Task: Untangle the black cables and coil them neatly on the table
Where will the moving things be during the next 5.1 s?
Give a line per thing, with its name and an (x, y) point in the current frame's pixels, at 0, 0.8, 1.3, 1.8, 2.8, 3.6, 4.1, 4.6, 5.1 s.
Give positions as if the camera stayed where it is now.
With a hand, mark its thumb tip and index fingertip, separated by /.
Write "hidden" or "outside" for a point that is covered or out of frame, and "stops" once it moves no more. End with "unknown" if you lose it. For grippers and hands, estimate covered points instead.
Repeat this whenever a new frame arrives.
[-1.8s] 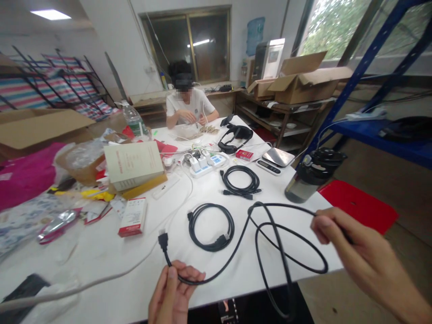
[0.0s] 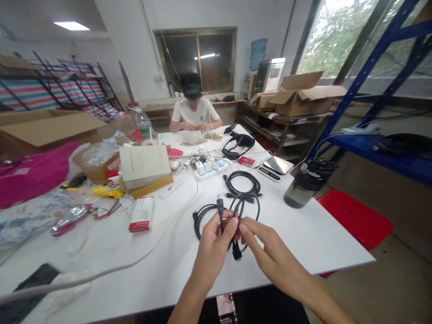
black HDMI cable: (238, 221) (238, 221) (234, 213) (257, 209) (207, 212) (215, 216) stops
black HDMI cable: (206, 221) (206, 221) (206, 221) (206, 221) (206, 221) (215, 223) stops
left hand: (236, 217)/(239, 215) (250, 231)/(251, 219) (165, 207)/(175, 204) (182, 213)/(193, 211) (198, 207)/(201, 209) (206, 204)/(207, 203) (204, 199)/(208, 198) (209, 207)/(210, 202) (209, 207)/(209, 201)
right hand: (241, 228)/(239, 243) (247, 218)/(247, 233) unknown

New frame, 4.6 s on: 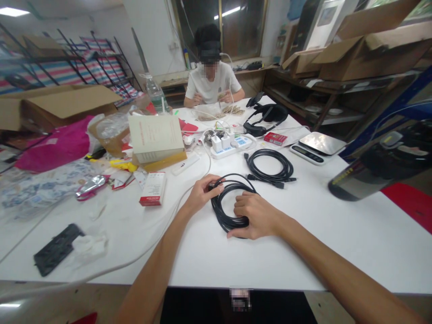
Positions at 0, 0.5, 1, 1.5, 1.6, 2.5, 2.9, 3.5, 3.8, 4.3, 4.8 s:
black HDMI cable: (232, 200) (233, 198) (237, 186) (242, 180) (245, 178) (231, 192) (233, 194) (235, 202) (232, 205) (235, 213) (235, 213)
black HDMI cable: (234, 210) (235, 207) (241, 192) (245, 186) (246, 185) (233, 200) (235, 202) (236, 207) (233, 209) (236, 217) (236, 217)
left hand: (226, 188)/(226, 182) (226, 187)/(225, 181) (219, 195)/(223, 183) (228, 205)/(216, 207) (233, 208)/(219, 209) (214, 173)/(216, 174) (220, 180)/(222, 174) (223, 188)/(222, 184) (224, 190)/(226, 182) (222, 182)/(225, 184) (212, 176)/(213, 173)
right hand: (228, 238)/(243, 223) (233, 230)/(235, 222) (239, 208)/(238, 205) (239, 198)/(239, 194) (240, 194)/(242, 192) (229, 219)/(236, 217) (225, 217)/(231, 218) (243, 183)/(245, 172) (234, 197)/(231, 184) (250, 178)/(253, 166) (261, 174)/(264, 174)

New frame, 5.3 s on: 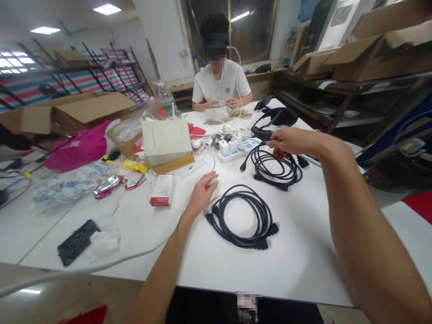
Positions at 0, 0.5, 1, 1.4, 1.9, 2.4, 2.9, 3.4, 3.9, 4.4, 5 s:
black HDMI cable: (271, 158) (268, 129) (221, 171) (224, 176) (249, 152) (253, 150) (227, 180) (224, 182) (224, 189) (227, 186) (241, 184)
left hand: (218, 182)/(220, 177) (218, 181)/(218, 173) (205, 173)/(216, 177) (207, 180)/(214, 176) (199, 174)/(213, 173) (204, 180)/(211, 175) (204, 175)/(212, 175) (204, 172)/(210, 176) (193, 169)/(213, 175) (214, 181)/(224, 184) (235, 209)/(242, 192)
right hand: (265, 146)/(273, 155) (269, 112)/(269, 118) (211, 167)/(212, 162) (214, 166)/(218, 172) (346, 37)/(322, 75) unknown

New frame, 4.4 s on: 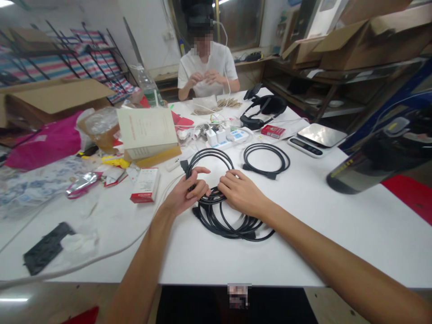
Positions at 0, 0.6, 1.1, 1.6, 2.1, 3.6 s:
black HDMI cable: (213, 177) (228, 175) (227, 171) (216, 188) (214, 190) (221, 203)
left hand: (198, 172)/(209, 175) (223, 201)/(230, 183) (211, 188)/(222, 179) (202, 171)/(201, 169) (209, 175)/(206, 169) (214, 180)/(216, 178)
right hand: (223, 189)/(224, 192) (230, 191)/(228, 186) (230, 192)/(230, 190) (214, 219)/(224, 206) (213, 222)/(223, 206) (233, 174)/(241, 190)

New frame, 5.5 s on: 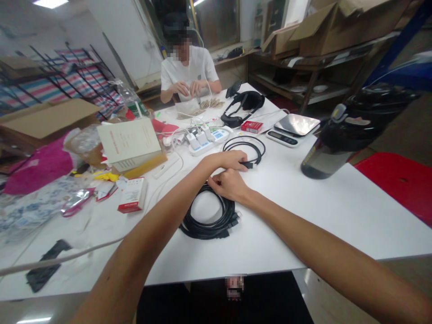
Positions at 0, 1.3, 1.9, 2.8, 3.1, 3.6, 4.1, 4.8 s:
thin black cable: hidden (203, 154) (195, 163) (190, 162) (198, 161) (197, 161) (179, 160) (203, 162)
right hand: (208, 178)/(218, 190) (207, 170)/(213, 172) (209, 165)/(217, 169) (204, 170)/(215, 167) (202, 172)/(212, 168) (203, 174)/(210, 168) (202, 174)/(209, 169) (196, 187)/(197, 182)

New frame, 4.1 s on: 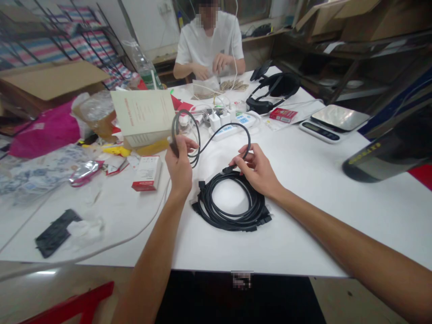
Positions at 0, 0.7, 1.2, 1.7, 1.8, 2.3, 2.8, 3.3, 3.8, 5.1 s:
black HDMI cable: (232, 201) (232, 201) (232, 201) (232, 201) (232, 201) (232, 201) (232, 201) (232, 201) (232, 201) (228, 183)
thin black cable: (206, 140) (235, 145) (217, 135) (227, 152) (226, 152) (225, 155) (218, 160) (231, 159) (247, 141) (229, 154)
left hand: (182, 134)/(196, 145) (235, 160)/(240, 156) (198, 140)/(210, 147) (228, 167)/(232, 162) (227, 167)/(231, 163) (238, 167)/(228, 171) (230, 159)/(216, 178) (249, 182)/(239, 180) (232, 179)/(221, 146) (220, 153)/(213, 141)
right hand: (234, 159)/(239, 155) (228, 172)/(228, 167) (230, 169)/(224, 168) (223, 174)/(237, 179) (224, 172)/(237, 181) (250, 142)/(253, 158) (237, 149)/(239, 153) (250, 143)/(246, 145) (268, 130)/(268, 131) (246, 141)/(246, 144)

